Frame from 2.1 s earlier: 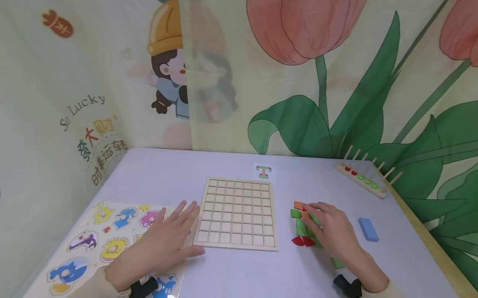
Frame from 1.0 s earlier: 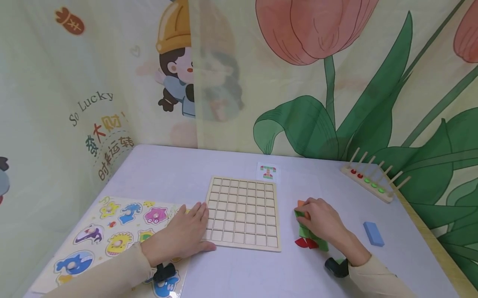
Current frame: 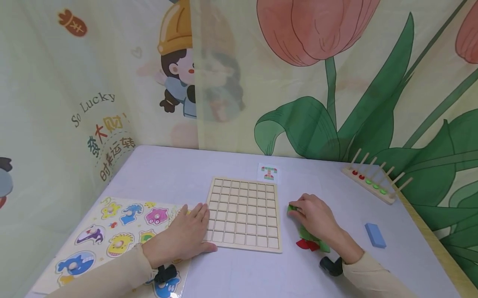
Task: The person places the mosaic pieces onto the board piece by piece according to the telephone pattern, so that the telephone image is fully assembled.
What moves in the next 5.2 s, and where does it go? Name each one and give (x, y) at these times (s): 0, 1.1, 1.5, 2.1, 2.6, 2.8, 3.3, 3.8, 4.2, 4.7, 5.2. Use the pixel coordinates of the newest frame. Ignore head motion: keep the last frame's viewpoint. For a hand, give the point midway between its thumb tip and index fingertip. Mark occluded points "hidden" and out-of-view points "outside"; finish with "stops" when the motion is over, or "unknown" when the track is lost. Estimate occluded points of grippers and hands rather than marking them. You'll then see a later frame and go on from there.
green square tile: (293, 208) (261, 201) stops
red quarter-circle tile: (311, 210) (311, 210) (311, 210) (311, 210) (311, 210) (311, 209) (311, 209) (311, 208) (310, 207) (297, 203) (267, 192)
right hand: (289, 211) (257, 205) (257, 204) (261, 202) (289, 201) (301, 206) (309, 213) (311, 211) (309, 213) (294, 207) (263, 197)

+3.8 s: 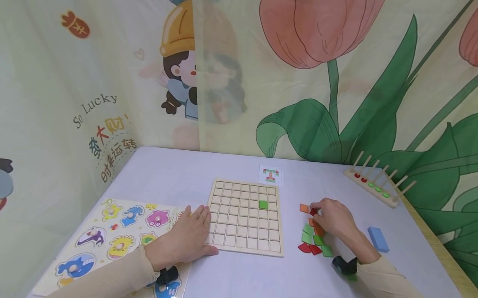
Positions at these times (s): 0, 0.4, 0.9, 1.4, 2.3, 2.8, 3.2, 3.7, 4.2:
red quarter-circle tile: (313, 211) (312, 210) (299, 205) (269, 194) (262, 196) stops
right hand: (313, 214) (311, 216) (296, 210) (265, 200) (260, 201) (261, 199) (272, 198) (296, 208) (309, 212)

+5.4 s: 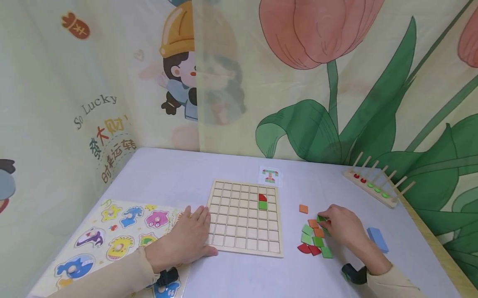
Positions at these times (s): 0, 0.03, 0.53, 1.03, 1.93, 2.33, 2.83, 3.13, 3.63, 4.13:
green square tile: (321, 219) (322, 218) (311, 212) (278, 197) (253, 195) stops
right hand: (319, 223) (319, 223) (309, 219) (277, 201) (251, 198) (250, 199) (265, 195) (285, 204) (320, 224) (328, 232)

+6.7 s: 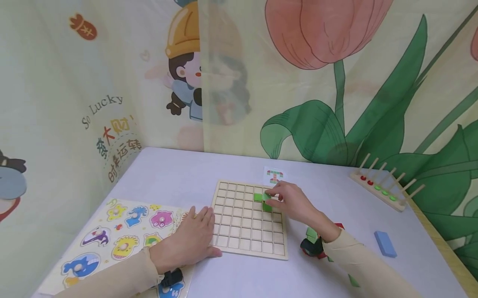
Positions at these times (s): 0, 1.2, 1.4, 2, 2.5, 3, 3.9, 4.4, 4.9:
green square tile: (266, 197) (249, 195) stops
green square tile: hidden hidden hidden hidden hidden (310, 231) (308, 230) (307, 229) (290, 218)
right hand: (265, 199) (246, 197) (247, 197) (263, 199) (294, 206) (308, 231) (305, 234) (304, 231) (288, 219)

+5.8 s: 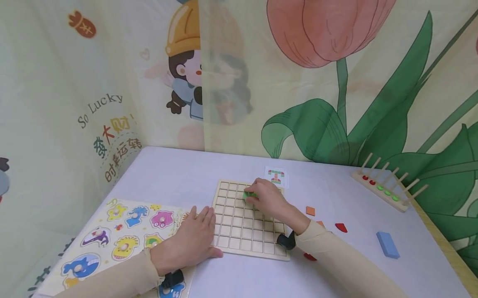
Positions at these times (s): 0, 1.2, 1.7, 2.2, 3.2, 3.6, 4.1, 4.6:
right hand: (244, 197) (237, 197) (253, 199) (289, 206) (329, 225) (337, 229) (333, 228) (335, 232)

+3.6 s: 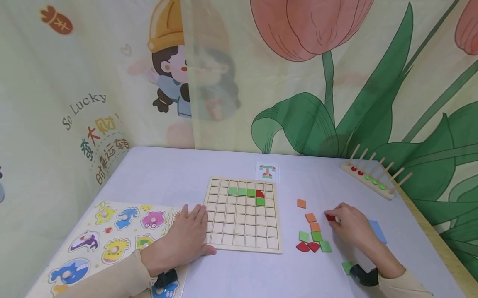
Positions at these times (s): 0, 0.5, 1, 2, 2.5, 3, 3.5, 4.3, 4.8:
red quarter-circle tile: (330, 218) (329, 217) (327, 221) (276, 199) (237, 189) (224, 187) (222, 191) stops
right hand: (327, 220) (324, 220) (326, 224) (275, 202) (235, 193) (222, 191) (220, 194) (229, 188) (252, 190)

